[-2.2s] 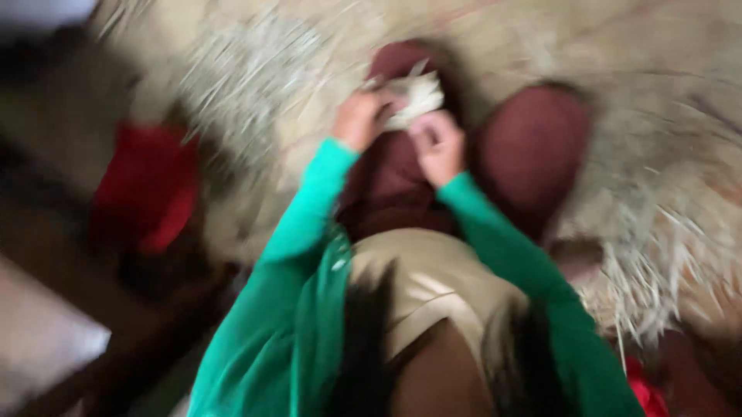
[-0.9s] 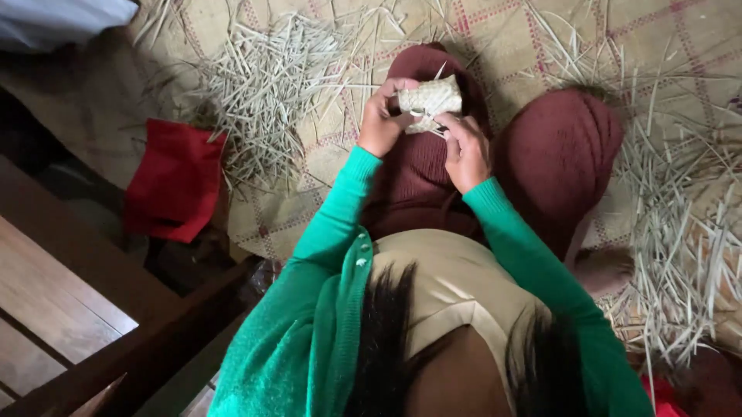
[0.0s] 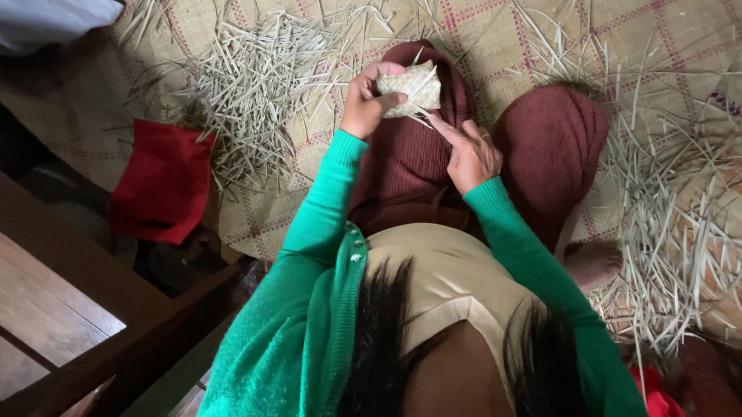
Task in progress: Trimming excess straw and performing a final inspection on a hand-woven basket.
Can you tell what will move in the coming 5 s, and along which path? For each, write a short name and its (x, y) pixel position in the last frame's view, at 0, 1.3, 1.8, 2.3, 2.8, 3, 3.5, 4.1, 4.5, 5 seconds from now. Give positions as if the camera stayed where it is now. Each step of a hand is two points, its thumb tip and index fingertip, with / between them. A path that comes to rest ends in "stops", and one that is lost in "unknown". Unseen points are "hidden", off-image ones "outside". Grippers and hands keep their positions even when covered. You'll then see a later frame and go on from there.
small woven straw basket: (409, 90) (408, 110) (403, 112) (404, 111) (405, 112) (404, 112) (403, 114) (404, 117) (407, 109) (404, 108)
left hand: (401, 102)/(402, 72) (407, 120)/(388, 64) (400, 117)/(389, 79) (399, 124)/(399, 72) (398, 113)/(391, 78) (397, 115)/(392, 81) (393, 118)/(401, 91) (392, 120)/(396, 75) (409, 112)/(404, 101) (412, 107)/(401, 78)
right hand: (462, 150)/(434, 117) (442, 147)/(422, 121) (426, 140)/(413, 121) (435, 143)/(415, 119) (430, 139)/(415, 121) (428, 141)/(413, 121) (426, 143)/(414, 128) (427, 140)/(420, 128) (416, 140)/(408, 129) (414, 139)/(410, 125)

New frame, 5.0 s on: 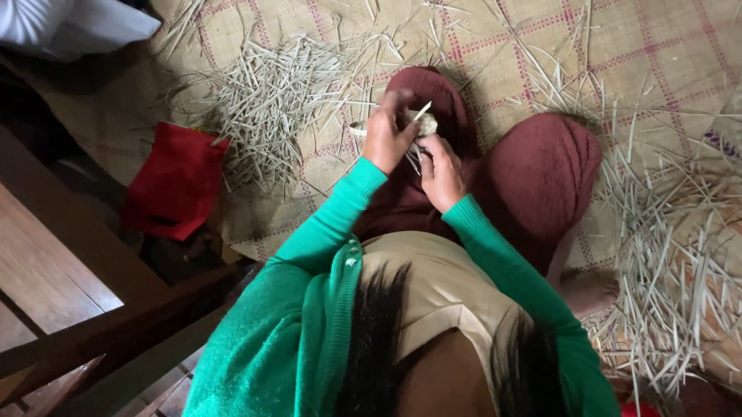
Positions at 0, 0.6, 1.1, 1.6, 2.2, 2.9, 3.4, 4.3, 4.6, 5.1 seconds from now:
left hand: (420, 125)/(410, 98) (400, 115)/(403, 108) (394, 118)/(403, 116) (399, 132)/(399, 128) (402, 125)/(403, 123) (401, 130)/(401, 128) stops

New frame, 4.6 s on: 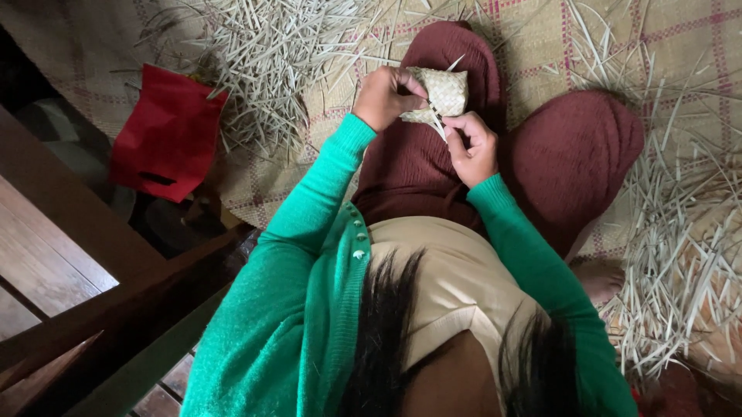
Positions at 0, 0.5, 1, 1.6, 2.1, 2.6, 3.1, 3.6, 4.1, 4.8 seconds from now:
thin metal awl with dark handle: (439, 117) (439, 116) (440, 116) (441, 114) (443, 114) (446, 110) hidden hidden hidden (471, 101)
left hand: (422, 106)/(424, 99) (418, 106)/(424, 100) (423, 106)/(424, 98) (421, 104)/(431, 90) (429, 98)/(432, 93) (402, 92)/(403, 69) (425, 103)/(433, 78) (428, 102)/(426, 80) (423, 88)/(413, 73) (429, 60)/(402, 25)
right hand: (448, 132)/(445, 125) (448, 131)/(444, 124) (448, 132)/(445, 123) (450, 130)/(447, 121) (452, 130)/(449, 121) (459, 129)/(452, 113) (469, 139)/(449, 105) (470, 148)/(449, 109) (465, 115)/(470, 110) (463, 111)/(465, 114)

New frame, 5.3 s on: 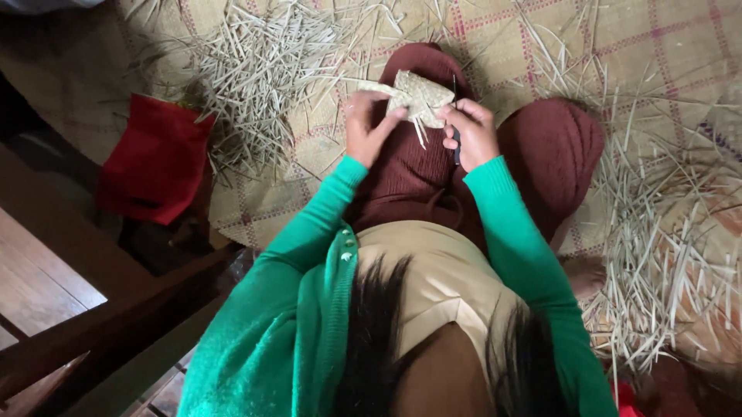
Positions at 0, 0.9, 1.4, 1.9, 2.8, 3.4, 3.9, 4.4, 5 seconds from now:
small woven straw basket: (419, 98) (416, 129) (417, 130) (413, 123) (419, 117) (418, 114) stops
thin metal awl with dark handle: (456, 116) (451, 129) (419, 140) (418, 151) (411, 157) (409, 159) (406, 160) (407, 153) (409, 152)
left hand: (405, 111)/(388, 99) (424, 113)/(403, 124) (425, 114)/(403, 123) (409, 103)/(393, 122) (423, 125)/(413, 125) (419, 136)/(412, 124) (420, 136)/(412, 118) (410, 126)/(408, 124) (412, 124)/(410, 119)
right hand: (445, 107)/(449, 113) (424, 138)/(437, 129) (421, 138)/(415, 135) (420, 144)/(410, 144) (407, 149)/(403, 151) (409, 149)/(403, 149) (407, 149)/(404, 152) (410, 147)/(404, 147) (409, 148)/(409, 149)

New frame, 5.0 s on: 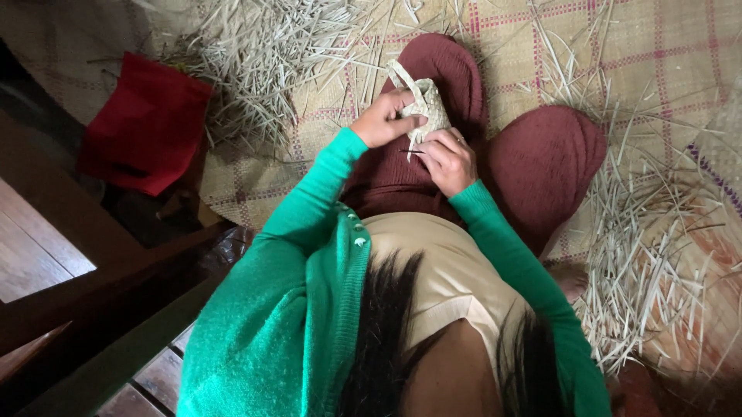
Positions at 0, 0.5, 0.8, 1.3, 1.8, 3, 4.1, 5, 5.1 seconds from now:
small woven straw basket: (427, 112) (425, 112) (424, 109) (428, 111) (425, 111) (429, 117) (429, 121) (440, 103) (442, 103)
thin metal awl with dark handle: (416, 152) (442, 144) (446, 135) (442, 131) (437, 128) (439, 136) (441, 138) (441, 126) (442, 126)
left hand: (422, 125)/(421, 119) (412, 119)/(423, 95) (423, 139)/(435, 106) (423, 128)/(426, 122) (415, 127)/(436, 95) (416, 130)/(442, 102) (415, 130)/(447, 94) (443, 119)/(435, 108) (441, 114)/(438, 108)
right hand: (416, 148)/(416, 149) (428, 143)/(435, 130) (429, 135)/(438, 128) (452, 138)/(440, 128) (460, 148)/(438, 127) (446, 140)/(450, 141) (443, 141)/(450, 145) (442, 132)/(444, 127) (440, 133)/(443, 128)

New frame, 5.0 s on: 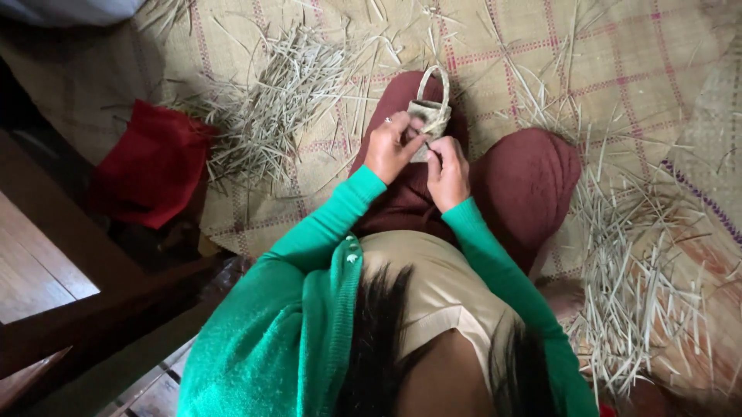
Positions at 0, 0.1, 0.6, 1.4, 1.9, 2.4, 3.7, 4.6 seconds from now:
left hand: (429, 140)/(421, 130) (427, 135)/(423, 129) (426, 127)/(425, 119) (410, 128)/(415, 128) (406, 122)/(402, 120) (405, 135)/(404, 132) (410, 141)/(412, 135) (416, 148)/(414, 143)

